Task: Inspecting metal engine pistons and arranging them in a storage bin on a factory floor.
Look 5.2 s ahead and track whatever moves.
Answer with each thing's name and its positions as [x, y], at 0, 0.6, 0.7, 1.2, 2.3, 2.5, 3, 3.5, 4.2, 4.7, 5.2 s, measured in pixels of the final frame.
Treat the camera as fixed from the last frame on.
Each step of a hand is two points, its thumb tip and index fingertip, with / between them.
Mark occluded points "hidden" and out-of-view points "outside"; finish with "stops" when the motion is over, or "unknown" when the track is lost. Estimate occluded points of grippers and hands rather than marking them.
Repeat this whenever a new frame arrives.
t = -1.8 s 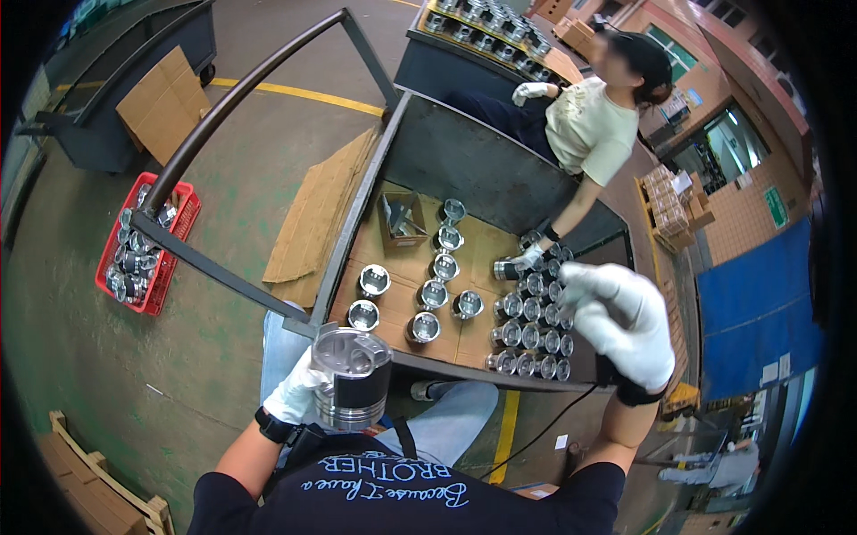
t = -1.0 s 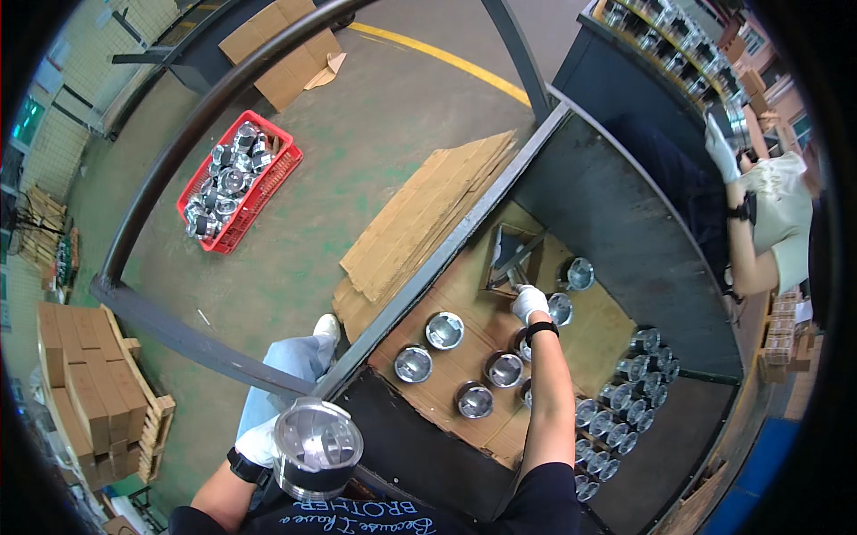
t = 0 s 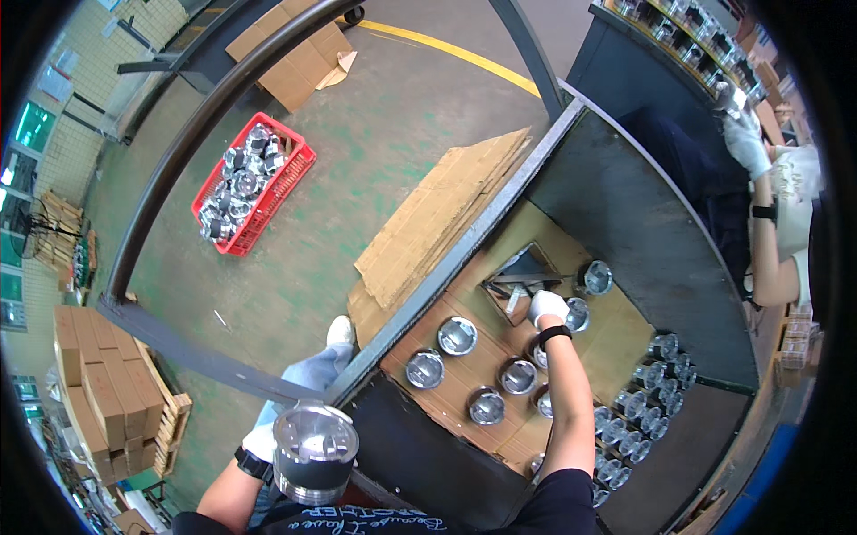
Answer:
metal piston with dark skirt: [315, 452] [299, 505] [278, 523] outside [218, 527] [215, 527] [212, 531] [219, 533] [217, 534] [221, 532] [234, 528]
flat metal hand file: [526, 278] [544, 516] outside outside outside outside outside outside outside stops
left hand: [323, 367]/[329, 372] [277, 526]/[321, 476] outside/[305, 501] outside [195, 532]/[250, 527] [196, 533]/[243, 527] [193, 533]/[240, 532] outside/[252, 534] [194, 530]/outside [198, 534]/[256, 532] [214, 533]/[266, 524]
right hand: [536, 302]/[537, 304] outside/[525, 519] outside outside outside outside outside outside outside stops

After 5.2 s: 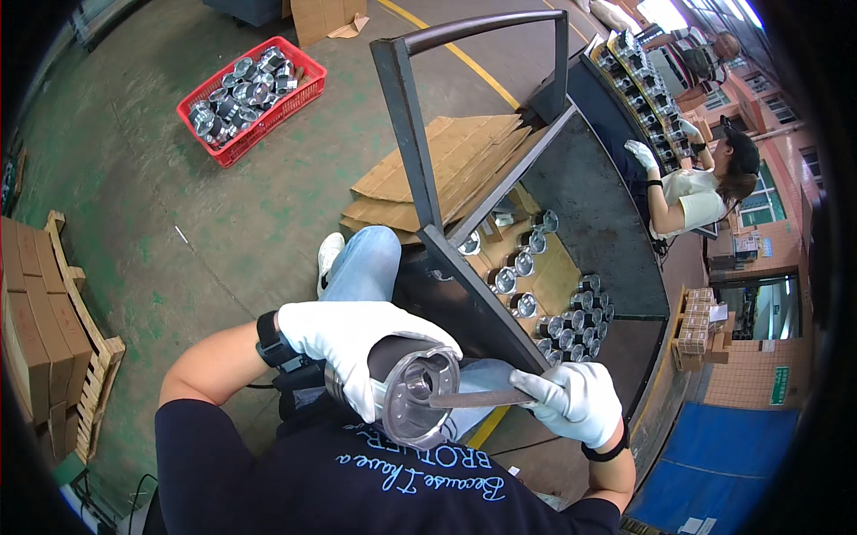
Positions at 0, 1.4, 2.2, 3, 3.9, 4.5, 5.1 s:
metal piston with dark skirt: [403, 391] [400, 390] [271, 324] [277, 291] [403, 327] [613, 395] [526, 331]
flat metal hand file: [490, 399] [485, 395] [602, 270] [502, 231] [511, 213] stops
left hand: [363, 429]/[454, 350] [354, 434]/[448, 345] [280, 293]/[305, 271] [242, 266]/[281, 261] [414, 287]/[416, 267] [548, 396]/[570, 331] [459, 332]/[465, 313]
right hand: [529, 400]/[517, 377] [521, 398]/[511, 371] [595, 309]/[599, 287] [486, 234]/[489, 239] [547, 341]/[561, 304] [612, 390]/[597, 384] [513, 341]/[512, 338]

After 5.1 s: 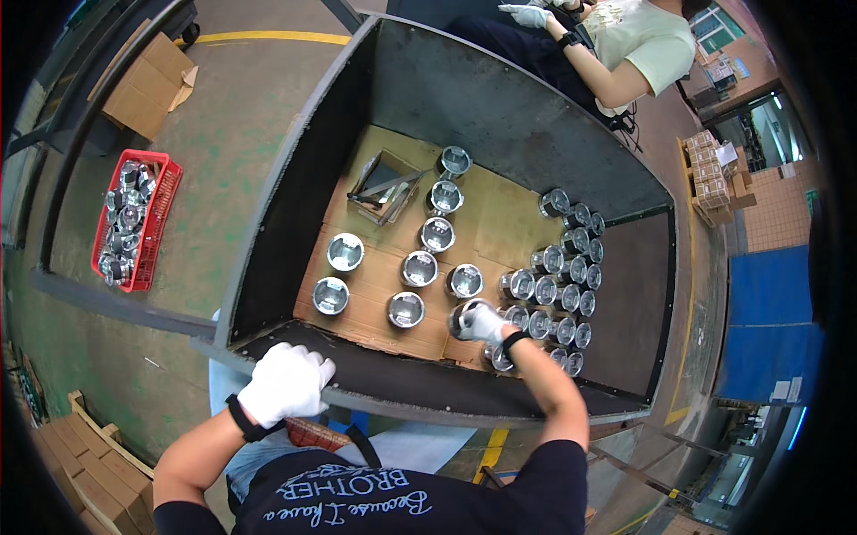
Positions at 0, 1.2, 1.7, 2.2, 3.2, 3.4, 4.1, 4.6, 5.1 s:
metal piston with dark skirt: [467, 320] [447, 327] stops
metal piston with dark skirt: [514, 317] [500, 319] [552, 350] [493, 467] outside outside outside [228, 501] [231, 510]
left hand: [321, 401]/[320, 377] [317, 410]/[313, 383] [331, 394]/[325, 372] [327, 429]/[334, 394] [317, 509]/[320, 476] [312, 503]/[324, 456] [291, 417]/[329, 431] [207, 385]/[248, 387] [197, 400]/[240, 383]
right hand: [464, 333]/[461, 328] [497, 321]/[500, 320] [603, 317]/[580, 312] [521, 433]/[527, 405] [410, 442]/[372, 420] [414, 426]/[382, 421] [377, 523]/[324, 490] [288, 495]/[310, 450] [241, 505]/[300, 450]

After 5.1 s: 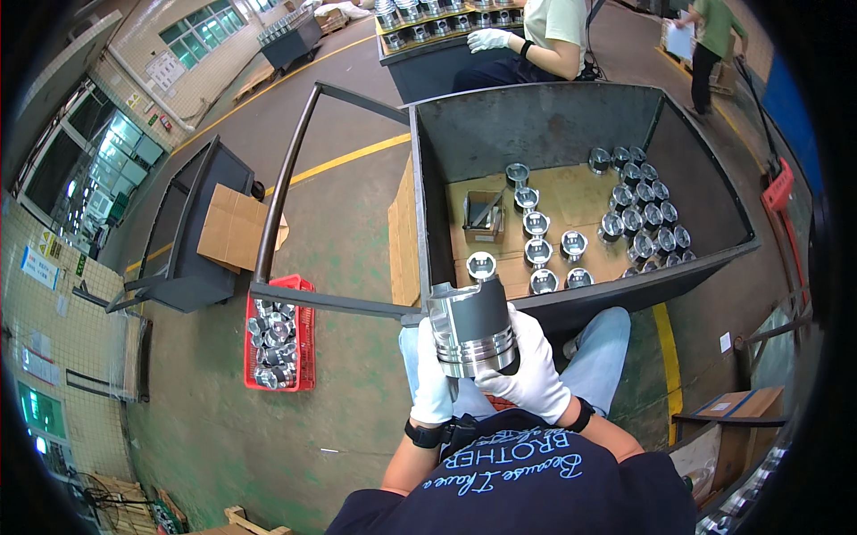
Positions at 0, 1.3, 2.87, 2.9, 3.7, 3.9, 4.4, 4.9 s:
metal piston with dark skirt: [473, 328] [501, 324] [513, 360] [510, 358] [520, 328] [520, 327] [523, 331] [515, 342]
left hand: [423, 324]/[451, 308] [462, 309]/[466, 291] [509, 416]/[507, 309] [512, 413]/[506, 309] [467, 309]/[511, 301] [463, 311]/[509, 297] [462, 311]/[515, 302] [502, 346]/[501, 296]
right hand: [473, 385]/[506, 302] [517, 341]/[528, 299] [526, 346]/[533, 303] [524, 351]/[533, 305] [530, 351]/[542, 296] [529, 353]/[536, 301] [533, 354]/[538, 311] [546, 372]/[544, 305]

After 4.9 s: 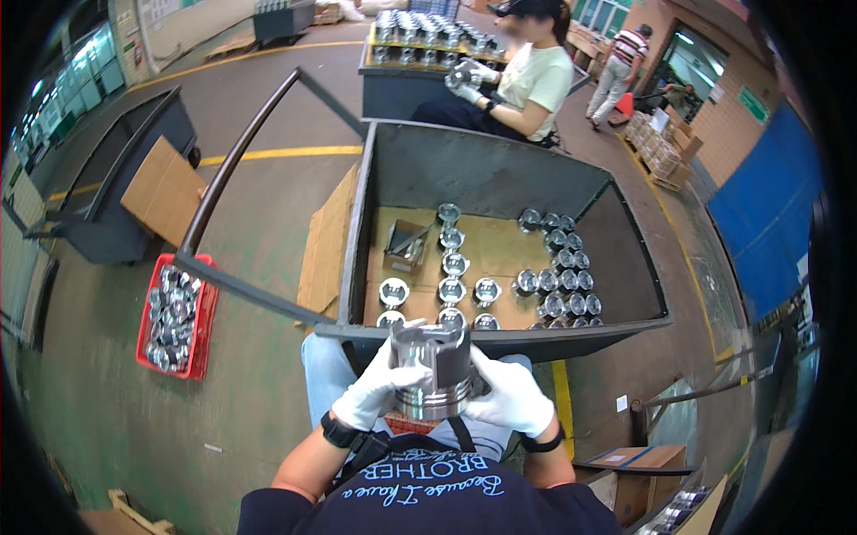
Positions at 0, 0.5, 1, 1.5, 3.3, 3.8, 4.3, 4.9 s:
metal piston with dark skirt: [433, 372] [493, 389] [618, 266] [520, 231] [486, 267] stops
metal piston with dark skirt: hidden hidden hidden [507, 306] [535, 318] [518, 291] [445, 356] [455, 363]
left hand: [424, 374]/[425, 327] [504, 416]/[499, 347] [435, 361]/[424, 325] [423, 364]/[413, 343] [421, 368]/[416, 345] [430, 358]/[420, 332] [412, 372]/[432, 314] [394, 415]/[378, 355]
right hand: [459, 405]/[465, 343] [493, 388]/[502, 394] [627, 249]/[635, 255] [522, 229]/[534, 230] [545, 323]/[547, 323] [538, 328]/[534, 320] [462, 392]/[464, 369] [484, 338]/[453, 334]

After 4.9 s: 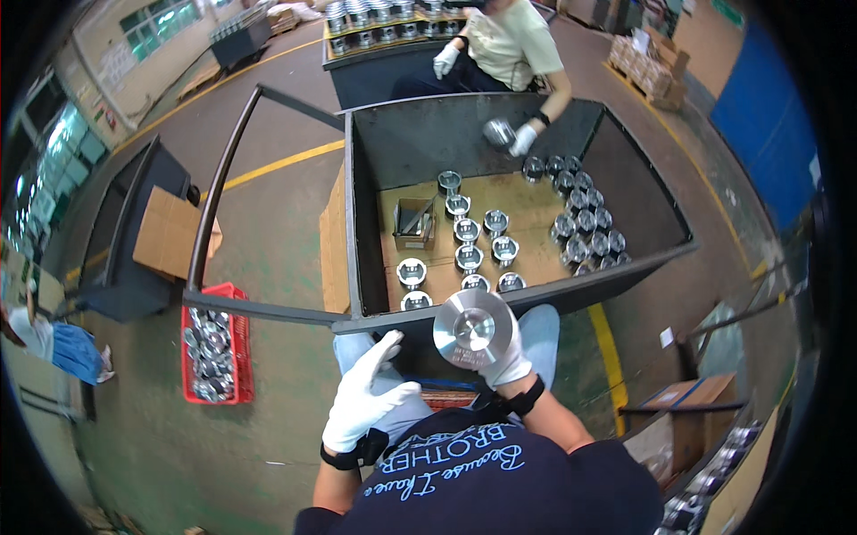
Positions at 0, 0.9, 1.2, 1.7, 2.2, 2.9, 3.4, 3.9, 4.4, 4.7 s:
metal piston with dark skirt: [473, 329] [464, 353] [474, 347] [505, 316] [434, 356] [415, 349] [426, 329] [435, 330] [445, 347] [441, 342]
left hand: [419, 394]/[392, 336] [490, 373]/[470, 306] [471, 300]/[458, 296] [455, 320]/[481, 349] [398, 319]/[442, 318] [383, 317]/[438, 321] [372, 305]/[411, 296] [374, 333]/[395, 292] [404, 321]/[423, 284] [392, 311]/[424, 296]
right hand: [499, 297]/[466, 299] [490, 300]/[451, 303] [499, 308]/[473, 303] [522, 283]/[499, 277] [478, 304]/[456, 311] [468, 353]/[466, 330] [429, 382]/[462, 306] [430, 389]/[470, 296] [515, 369]/[436, 336] [503, 354]/[448, 347]

